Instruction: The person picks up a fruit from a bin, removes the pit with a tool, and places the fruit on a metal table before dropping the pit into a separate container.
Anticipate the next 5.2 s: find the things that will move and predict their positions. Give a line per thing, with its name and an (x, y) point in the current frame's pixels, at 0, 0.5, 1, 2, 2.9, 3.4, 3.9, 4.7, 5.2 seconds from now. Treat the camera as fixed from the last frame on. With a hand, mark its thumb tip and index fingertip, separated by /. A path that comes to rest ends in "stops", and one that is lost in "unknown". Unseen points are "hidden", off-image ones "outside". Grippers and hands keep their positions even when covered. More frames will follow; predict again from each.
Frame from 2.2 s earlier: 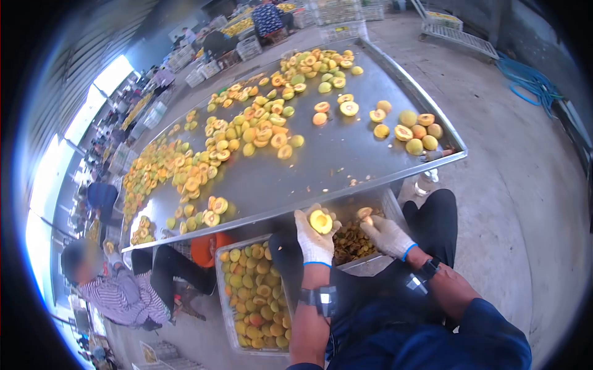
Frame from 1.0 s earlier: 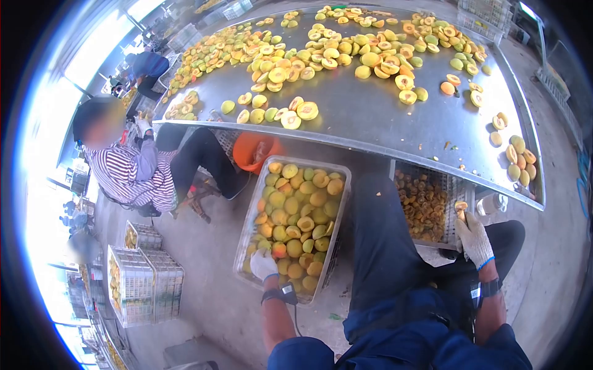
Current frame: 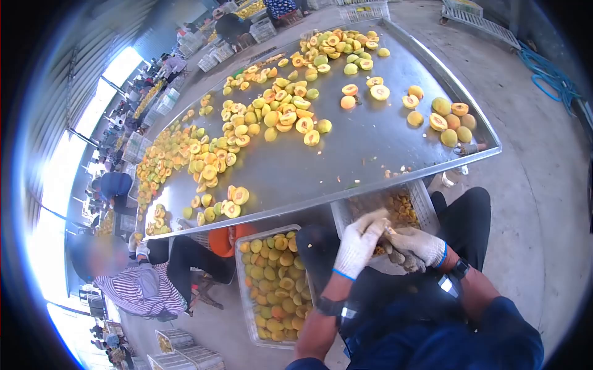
yellow peach half with pit cavity: (241, 195) (241, 195) (242, 191) (360, 211) (371, 219) (385, 219) (391, 220) (405, 212) (397, 209)
pitting tool with light wooden handle: (390, 231) (399, 221) (387, 230) (386, 219) (384, 227) (395, 231) (400, 231) (411, 224) (404, 220)
left hand: (379, 222)/(377, 210) (299, 188)/(296, 180) (246, 191)/(234, 196) (334, 208)/(355, 194) (341, 207)/(367, 200) (359, 196)/(385, 201) (366, 202)/(391, 200) (384, 190)/(402, 192) (376, 188)/(398, 190)
right hand: (392, 233)/(391, 251) (402, 227)/(399, 243) (389, 239)/(388, 247) (387, 229)/(390, 225) (379, 238)/(384, 230) (388, 239)/(387, 231) (392, 242)/(387, 234) (403, 234)/(398, 230) (397, 227)/(393, 227)

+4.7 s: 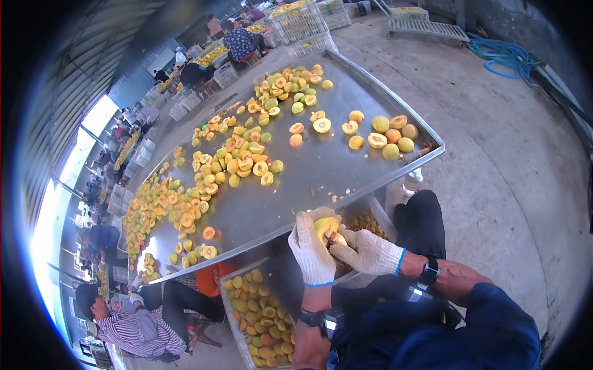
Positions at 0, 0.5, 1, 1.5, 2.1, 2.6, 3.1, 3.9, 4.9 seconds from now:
yellow peach half with pit cavity: (326, 229) (326, 229) (322, 227) (307, 243) (319, 242) (314, 243) (328, 240) (326, 243) (332, 249)
pitting tool with light wooden handle: (337, 239) (335, 237) (333, 238) (356, 169) (368, 176) stops
pitting tool with dark handle: (418, 153) (418, 153) (418, 153) (418, 153) (407, 158) (396, 151) (345, 238) (338, 249) (339, 255)
left hand: (300, 215)/(325, 213) (303, 214)/(327, 212) (299, 220)/(322, 214) (282, 237)/(302, 231) (293, 232)/(314, 228) (292, 236)/(307, 229) (303, 235)/(318, 226) (303, 233)/(318, 228) (316, 231)/(341, 237)
right hand: (333, 249)/(334, 246) (331, 244)/(334, 245) (329, 244)/(330, 250) (355, 177)/(364, 172) (413, 157)/(412, 153) (395, 159)/(394, 154) (342, 244)/(350, 239) (333, 255)/(340, 249) (341, 258)/(355, 276)

